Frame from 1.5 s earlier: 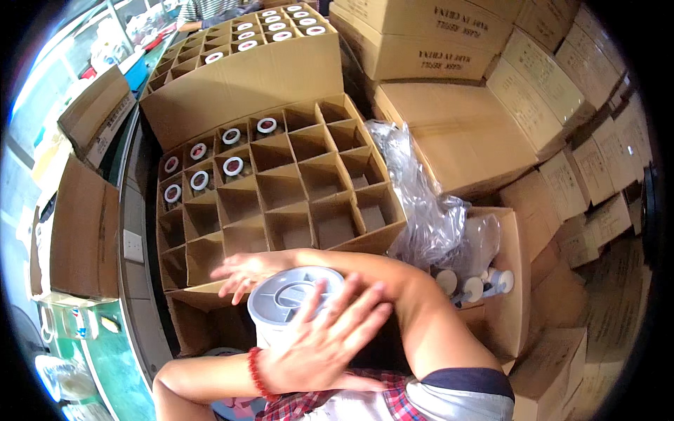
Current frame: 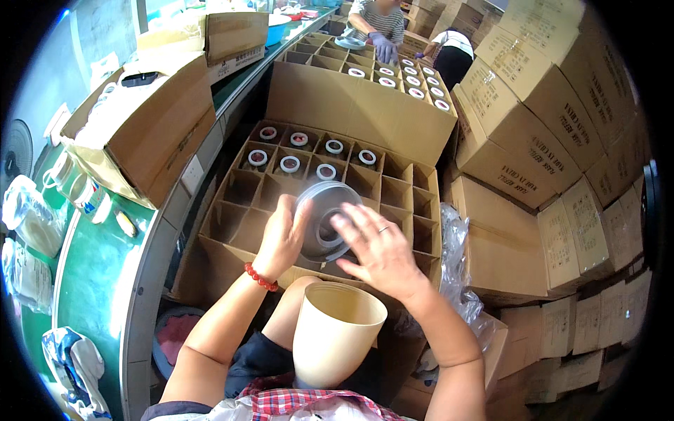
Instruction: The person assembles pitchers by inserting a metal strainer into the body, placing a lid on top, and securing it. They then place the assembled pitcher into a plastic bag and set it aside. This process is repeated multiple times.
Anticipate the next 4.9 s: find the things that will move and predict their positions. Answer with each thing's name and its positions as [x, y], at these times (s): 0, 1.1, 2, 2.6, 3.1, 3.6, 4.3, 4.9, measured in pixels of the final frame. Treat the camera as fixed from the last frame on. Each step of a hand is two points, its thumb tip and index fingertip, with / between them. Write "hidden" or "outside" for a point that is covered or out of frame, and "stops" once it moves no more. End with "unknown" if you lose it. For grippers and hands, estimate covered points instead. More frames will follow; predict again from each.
round gray lid: [326, 221] [290, 208] [286, 191] [291, 222] [279, 233] [226, 242] [267, 233] [355, 262]
silver glass flask liner: [365, 161] [372, 150] [349, 223] [350, 266] [342, 298] [341, 296] [340, 303] [346, 300]
left hand: [308, 204]/[301, 207] [311, 212]/[333, 210] [316, 197]/[351, 202] [323, 238]/[340, 233] [305, 253]/[324, 251] [246, 258]/[270, 256] [248, 254]/[253, 242] [318, 268]/[330, 254]
right hand: [342, 261]/[339, 217] [380, 149]/[384, 144] [385, 249]/[405, 206] [373, 256]/[361, 235] [361, 288]/[357, 271] [340, 301]/[356, 287] [337, 316]/[352, 298] [405, 263]/[381, 247]

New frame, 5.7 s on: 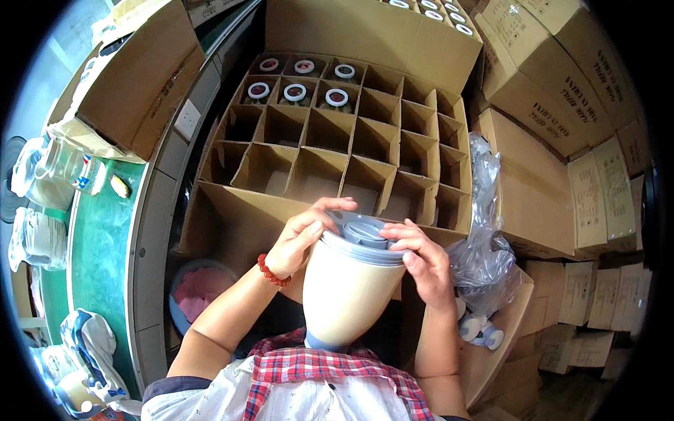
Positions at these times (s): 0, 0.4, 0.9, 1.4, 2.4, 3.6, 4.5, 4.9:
cream pitcher body: [348, 293] [353, 300] [360, 303] [357, 294] [348, 305] [352, 305] [353, 313] [343, 339]
round gray lid: [362, 237] [370, 242] [382, 233] [381, 238] [365, 250] [366, 253] [370, 263] [398, 327]
left hand: [320, 226]/[339, 239] [349, 258]/[350, 256] [389, 268]/[395, 252] [359, 235]/[371, 239] [322, 231]/[334, 250] [318, 236]/[332, 255] [349, 233]/[359, 217] [352, 281]/[357, 280]
right hand: [399, 256]/[392, 247] [414, 261]/[392, 261] [414, 190]/[369, 199] [428, 208]/[394, 212] [415, 271]/[396, 239] [425, 260]/[405, 222] [397, 289]/[379, 263] [408, 351]/[427, 341]

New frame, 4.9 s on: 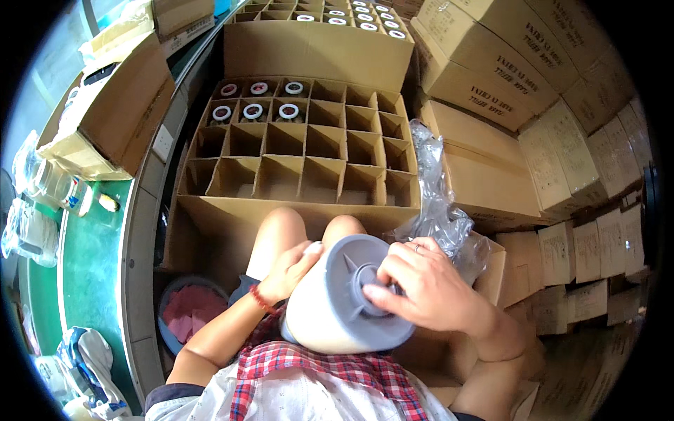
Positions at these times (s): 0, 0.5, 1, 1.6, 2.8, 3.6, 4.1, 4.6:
cream pitcher body: [321, 310] [309, 303] [290, 315] [256, 264] [31, 279] stops
round gray lid: [369, 290] [366, 291] [353, 324] [293, 209] [318, 214] stops
clear plastic bag: hidden hidden hidden [477, 252] [423, 161] [320, 175] [312, 191] [291, 269]
left hand: [319, 255]/[324, 257] [289, 292]/[272, 288] [282, 299]/[267, 291] [247, 242]/[247, 263] [356, 178]/[353, 167] [277, 200]/[279, 179] [257, 235]/[260, 231] [232, 345]/[241, 343]
right hand: [374, 289]/[390, 280] [388, 312]/[386, 295] [376, 337]/[371, 316] [472, 252]/[472, 247] [337, 199]/[351, 167] [352, 216]/[355, 209] [354, 275]/[354, 271] [363, 356]/[360, 354]

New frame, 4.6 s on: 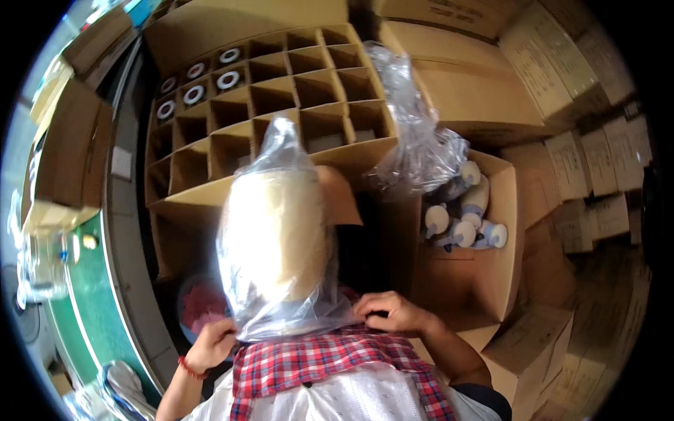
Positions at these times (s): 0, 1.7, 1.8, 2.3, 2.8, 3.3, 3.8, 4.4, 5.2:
clear plastic bag: [279, 237] [53, 328] stops
cream pitcher body: hidden [329, 164] [244, 203] [252, 299] [229, 255] [244, 244] [284, 250] [291, 253] [302, 220]
round gray lid: hidden [258, 107] [192, 147] [250, 226] [238, 198] [237, 186] [252, 184] [243, 191] [167, 123]
left hand: [231, 336]/[238, 332] [37, 287]/[31, 305] [49, 242]/[37, 240] [215, 169]/[255, 196] [219, 223]/[239, 200] [175, 168]/[195, 135] [279, 235]/[281, 173] [214, 169]/[263, 150] [169, 125]/[177, 127]
right hand: [366, 322]/[362, 320] [434, 220]/[458, 173] [345, 256]/[358, 234] [327, 245]/[323, 200] [275, 142]/[259, 136] [294, 113]/[280, 124] [245, 135]/[223, 150] [290, 161]/[275, 150] [229, 155]/[184, 140]

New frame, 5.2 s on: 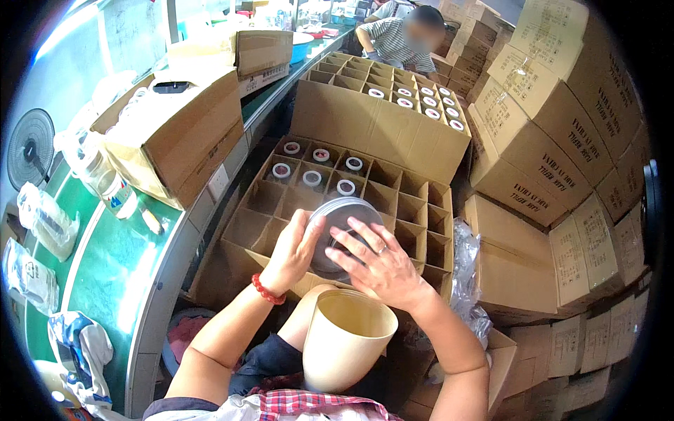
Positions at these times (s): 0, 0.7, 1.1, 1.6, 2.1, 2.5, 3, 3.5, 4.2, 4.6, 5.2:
round gray lid: [343, 236] [325, 221] [335, 225] [316, 217] [273, 200] [285, 205] [294, 180] [293, 202] [303, 224] [288, 240] [286, 228]
silver glass flask liner: [353, 166] [353, 166] [353, 166] [353, 166] [353, 166] [351, 170] [359, 154] [351, 236] [351, 276] [351, 298] [354, 289]
left hand: [321, 222]/[319, 223] [319, 217]/[313, 207] [333, 224]/[322, 209] [315, 215]/[308, 202] [266, 216]/[284, 216] [301, 225]/[327, 225] [313, 192]/[335, 194] [318, 213]/[352, 215] [310, 247]/[335, 255] [280, 255]/[300, 255] [258, 252]/[268, 240]
right hand: [350, 275]/[332, 247] [337, 254]/[347, 216] [341, 234]/[367, 221] [331, 249]/[349, 211] [362, 185]/[366, 180] [353, 179]/[355, 173] [373, 175]/[374, 169] [389, 238]/[399, 210] [367, 296]/[365, 264] [364, 313]/[359, 295] [359, 303]/[353, 289]

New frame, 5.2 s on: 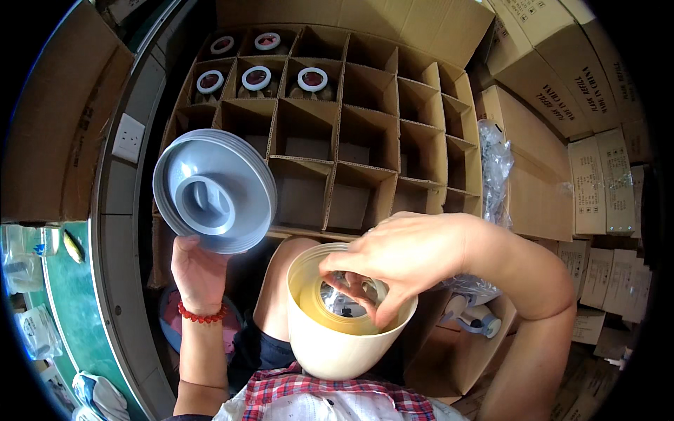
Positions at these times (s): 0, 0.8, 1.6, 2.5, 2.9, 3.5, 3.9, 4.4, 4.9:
cream pitcher body: [345, 321] [345, 321] [345, 321] [345, 321] [343, 328] [343, 333] [342, 338] [353, 343] [354, 337]
round gray lid: [215, 192] [206, 202] [221, 207] [358, 259] [365, 308] [358, 320] [361, 323] [383, 305] [393, 305]
silver glass flask liner: [348, 295] [341, 297] [347, 302] [353, 312] hidden hidden hidden hidden hidden
left hand: [190, 238]/[202, 209] [183, 248]/[195, 222] [178, 261]/[186, 244] [299, 283]/[320, 249] [302, 315]/[325, 303] [305, 315]/[325, 313] [317, 330]/[325, 321] [409, 356]/[418, 337] [403, 356]/[404, 329]
right hand: [359, 321]/[346, 279] [352, 318]/[368, 280] [324, 312]/[369, 276] [447, 278]/[400, 218] [430, 324]/[399, 302] [407, 340]/[388, 323] [415, 335]/[391, 330] [401, 223]/[349, 256] [402, 224]/[347, 244]

